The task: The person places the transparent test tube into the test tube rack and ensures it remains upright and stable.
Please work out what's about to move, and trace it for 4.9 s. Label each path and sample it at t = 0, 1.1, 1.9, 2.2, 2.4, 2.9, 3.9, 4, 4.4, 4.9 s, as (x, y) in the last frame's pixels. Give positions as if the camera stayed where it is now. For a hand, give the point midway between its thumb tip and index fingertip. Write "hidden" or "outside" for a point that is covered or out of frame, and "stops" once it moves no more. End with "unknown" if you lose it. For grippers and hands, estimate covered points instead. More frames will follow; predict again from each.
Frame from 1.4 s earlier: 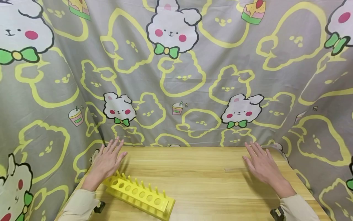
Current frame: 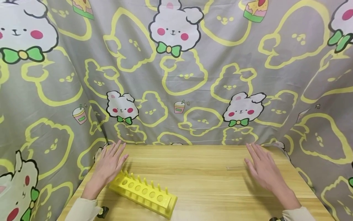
left hand: (125, 151) (124, 165) (124, 181) (124, 184) stops
right hand: (248, 153) (230, 163) (206, 174) (195, 179) (188, 183) (172, 189) (155, 200) stops

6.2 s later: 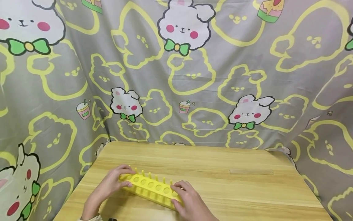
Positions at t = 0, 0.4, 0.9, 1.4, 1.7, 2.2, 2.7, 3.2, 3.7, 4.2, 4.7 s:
yellow test tube rack: (151, 189) (154, 188) (160, 185) (166, 182) (170, 180) (176, 175) (181, 172) (185, 168) (188, 164) (188, 161) (189, 160)
left hand: (133, 181) (136, 180) (142, 178) (148, 175) (151, 174) (157, 170) (162, 166) (167, 162) (170, 159) (171, 157) (171, 156)
right hand: (170, 196) (174, 194) (181, 189) (188, 184) (191, 181) (198, 176) (202, 171) (206, 166) (208, 162) (208, 159) (208, 157)

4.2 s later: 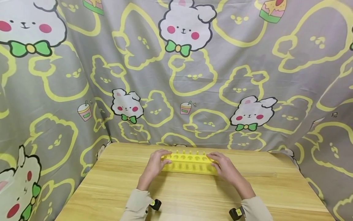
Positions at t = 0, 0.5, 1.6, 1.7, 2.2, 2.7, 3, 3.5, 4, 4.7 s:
right hand: (209, 160) (210, 159) (218, 158) (222, 159) (230, 160) (239, 163) (244, 167) (248, 172) (248, 177) (249, 176)

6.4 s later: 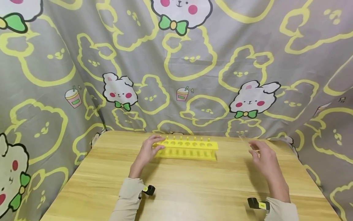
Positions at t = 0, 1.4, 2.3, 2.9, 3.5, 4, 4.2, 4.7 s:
transparent test tube: (252, 149) (245, 144) (243, 141) (240, 135) (237, 133) (232, 131) (230, 131) (227, 130)
right hand: (252, 147) (245, 140) (246, 135) (244, 130) (240, 127) (235, 127) (233, 127) (230, 126)

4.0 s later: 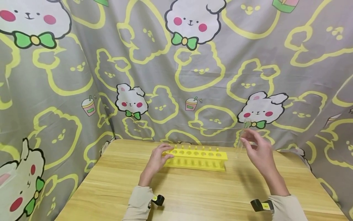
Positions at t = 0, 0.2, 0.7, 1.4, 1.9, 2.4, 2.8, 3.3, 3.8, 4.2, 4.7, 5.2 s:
transparent test tube: (242, 139) (240, 139) (236, 138) (232, 137) (229, 137) (224, 137) (221, 136) (218, 136) (216, 137) (214, 137) (211, 138) (206, 138)
right hand: (244, 135) (242, 135) (239, 134) (235, 134) (231, 133) (226, 133) (224, 133) (221, 133) (218, 133) (216, 134) (212, 135) (207, 135)

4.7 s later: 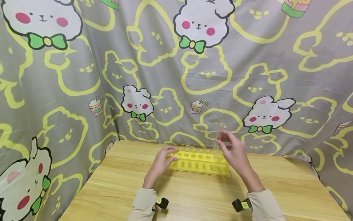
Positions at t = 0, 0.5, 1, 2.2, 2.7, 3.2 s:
transparent test tube: (217, 141) (212, 141) (209, 140) (203, 145) (202, 149) (201, 152)
right hand: (218, 138) (214, 138) (209, 137) (203, 142) (202, 145) (202, 148)

